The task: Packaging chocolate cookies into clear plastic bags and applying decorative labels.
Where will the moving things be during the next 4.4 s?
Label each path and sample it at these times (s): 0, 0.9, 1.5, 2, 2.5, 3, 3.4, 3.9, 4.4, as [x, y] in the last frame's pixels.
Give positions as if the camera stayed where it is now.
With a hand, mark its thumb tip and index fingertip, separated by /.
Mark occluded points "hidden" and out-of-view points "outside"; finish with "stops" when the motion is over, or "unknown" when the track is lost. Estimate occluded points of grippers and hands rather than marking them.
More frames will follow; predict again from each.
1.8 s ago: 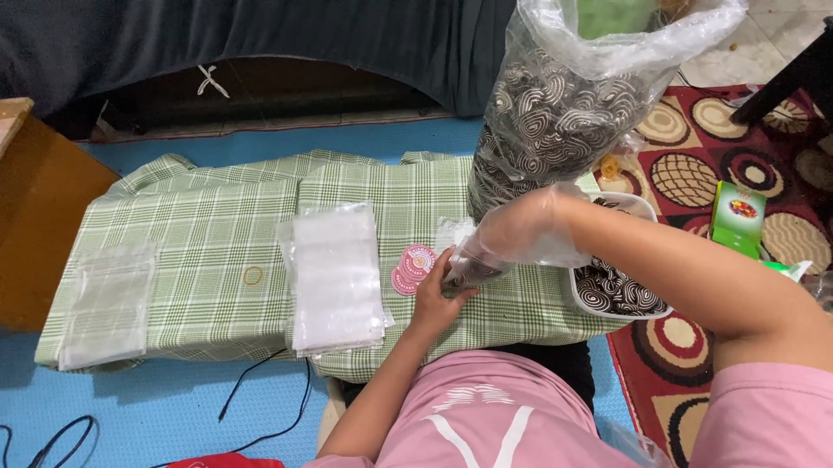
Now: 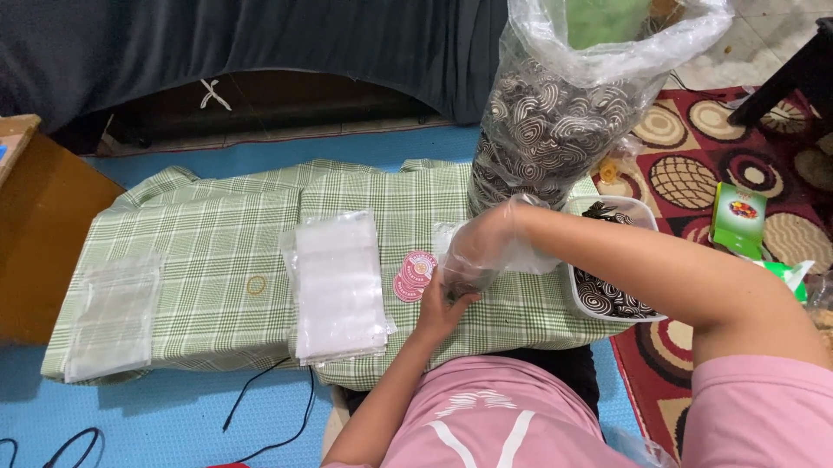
clear zip pouch with cookies: [466, 266] [466, 264] [466, 264] [468, 258] [476, 250] stops
chocolate swirl cookie: hidden hidden hidden hidden hidden hidden [642, 243] [521, 232] [480, 260]
left hand: [483, 295]/[459, 263] [482, 290]/[453, 256] [480, 291]/[458, 261] [474, 288]/[450, 259] [467, 289]/[437, 249] [468, 289]/[437, 248] [467, 289]/[435, 249] stops
right hand: [473, 261]/[462, 277] [471, 265]/[467, 270] [470, 251]/[452, 268] [480, 224]/[467, 233] [651, 238]/[635, 208] [627, 258]/[622, 232] [638, 248]/[632, 235] [548, 248]/[546, 238] [549, 223]/[540, 215]

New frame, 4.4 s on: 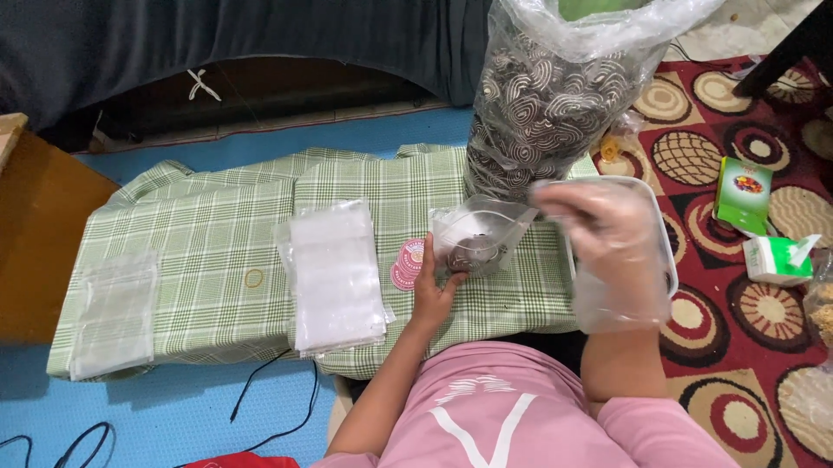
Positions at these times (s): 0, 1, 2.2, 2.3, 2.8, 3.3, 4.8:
chocolate swirl cookie: hidden hidden hidden hidden [617, 264] [526, 206] hidden
right hand: [544, 207]/[535, 199] [602, 227]/[591, 212] [628, 236]/[620, 217] [628, 257]/[624, 240] [622, 276]/[614, 257] [541, 221]/[545, 214] [601, 252]/[601, 244]

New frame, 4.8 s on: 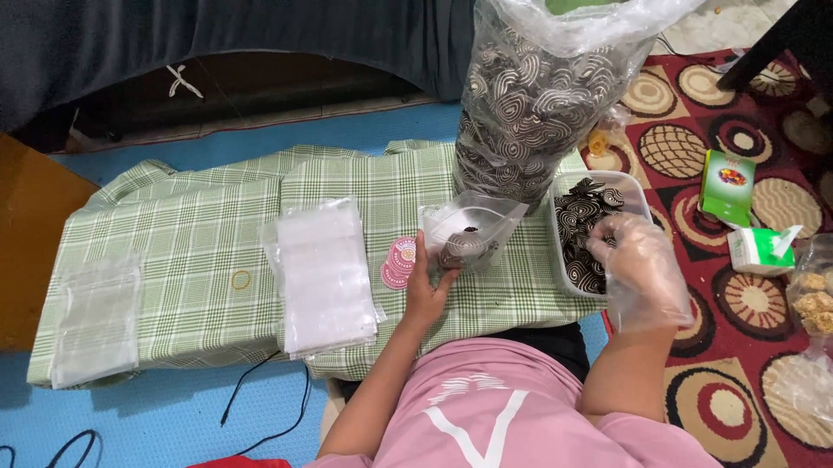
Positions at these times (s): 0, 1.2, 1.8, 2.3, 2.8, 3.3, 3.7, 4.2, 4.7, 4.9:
chocolate swirl cookie: hidden hidden hidden [604, 230] [483, 207] [473, 232] stops
right hand: [591, 249]/[591, 241] [566, 204]/[559, 205] [573, 254]/[569, 234] [608, 235]/[600, 226] [511, 200]/[495, 197] [542, 200]/[532, 193] [600, 238]/[612, 201] [597, 233]/[594, 221] [639, 215]/[646, 207] [625, 204]/[637, 202]

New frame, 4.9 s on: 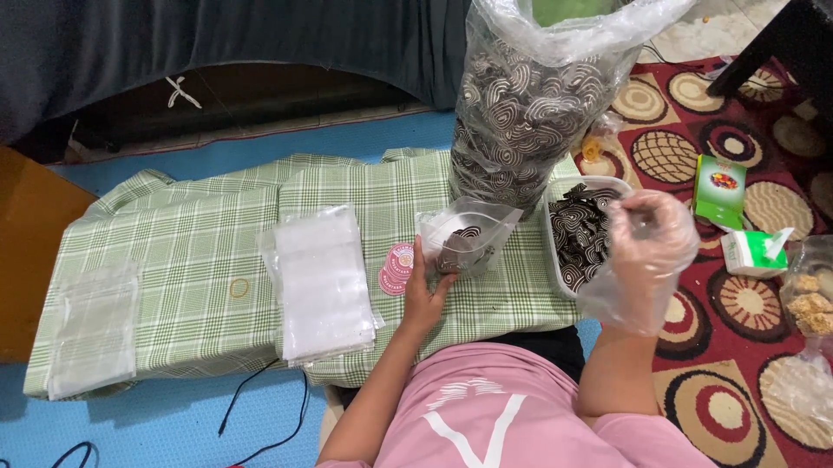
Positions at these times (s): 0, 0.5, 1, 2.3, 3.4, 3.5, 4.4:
chocolate swirl cookie: hidden hidden hidden hidden [585, 243] [587, 242] [490, 210]
right hand: [614, 206]/[625, 204] [473, 214]/[470, 224] [596, 243]/[593, 225] [487, 216]/[492, 208] [581, 262]/[576, 237] [582, 260]/[578, 236] [502, 215]/[493, 197]

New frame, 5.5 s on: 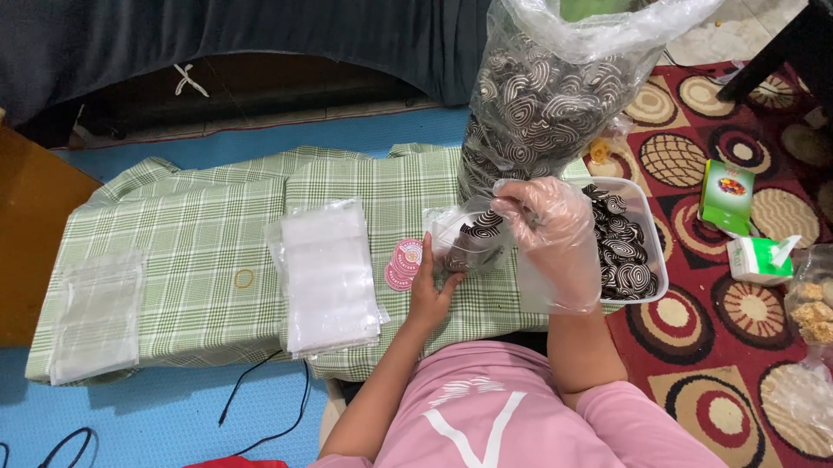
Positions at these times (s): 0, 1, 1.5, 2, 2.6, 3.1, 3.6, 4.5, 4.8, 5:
clear zip pouch with cookies: [470, 238] [473, 234] [472, 232] [472, 235] [463, 243] [463, 245] [459, 246] [454, 256] [456, 255] [455, 247]
left hand: [464, 278]/[427, 239] [461, 275]/[425, 237] [463, 276]/[426, 236] [463, 276]/[425, 236] [464, 275]/[425, 233] [479, 281]/[432, 230] [478, 274]/[429, 226] [472, 277]/[428, 240] [480, 281]/[435, 237] [485, 283]/[429, 229]
right hand: [496, 202]/[496, 201] [589, 256]/[588, 246] [603, 243]/[608, 239] [525, 223]/[532, 218] [502, 214]/[487, 206] [458, 246]/[435, 261] [455, 231]/[442, 244] [455, 228]/[440, 245] [459, 252]/[443, 261] [468, 240]/[448, 250]

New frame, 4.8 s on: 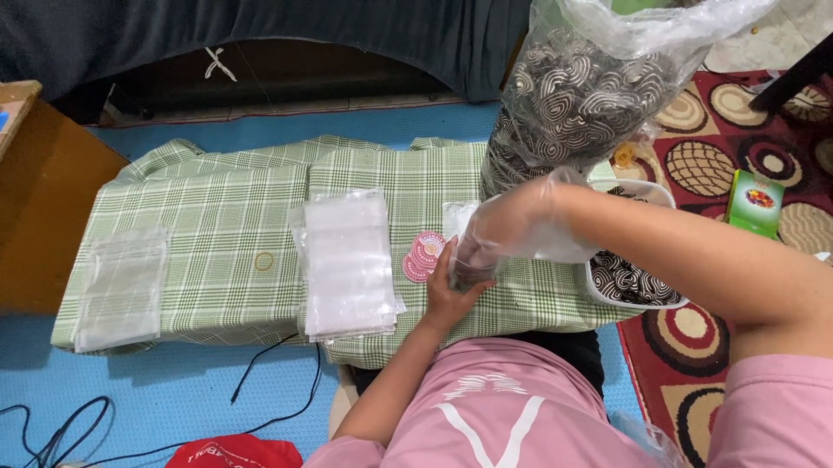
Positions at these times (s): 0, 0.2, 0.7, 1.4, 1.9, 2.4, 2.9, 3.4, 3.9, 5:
clear zip pouch with cookies: [475, 256] [475, 248] [478, 254] [477, 248] [491, 246] [490, 246] [492, 245] [485, 247] [496, 245] [493, 244]
chocolate swirl cookie: hidden hidden hidden hidden hidden [636, 245] [666, 230] [517, 238] stops
right hand: [484, 253]/[466, 261] [495, 241]/[472, 250] [493, 229]/[473, 251] [507, 252]/[484, 232] [610, 227]/[589, 188] [636, 266]/[639, 245] [667, 242]/[671, 218] [574, 214]/[529, 209] [598, 230]/[555, 200] [642, 244]/[648, 229]

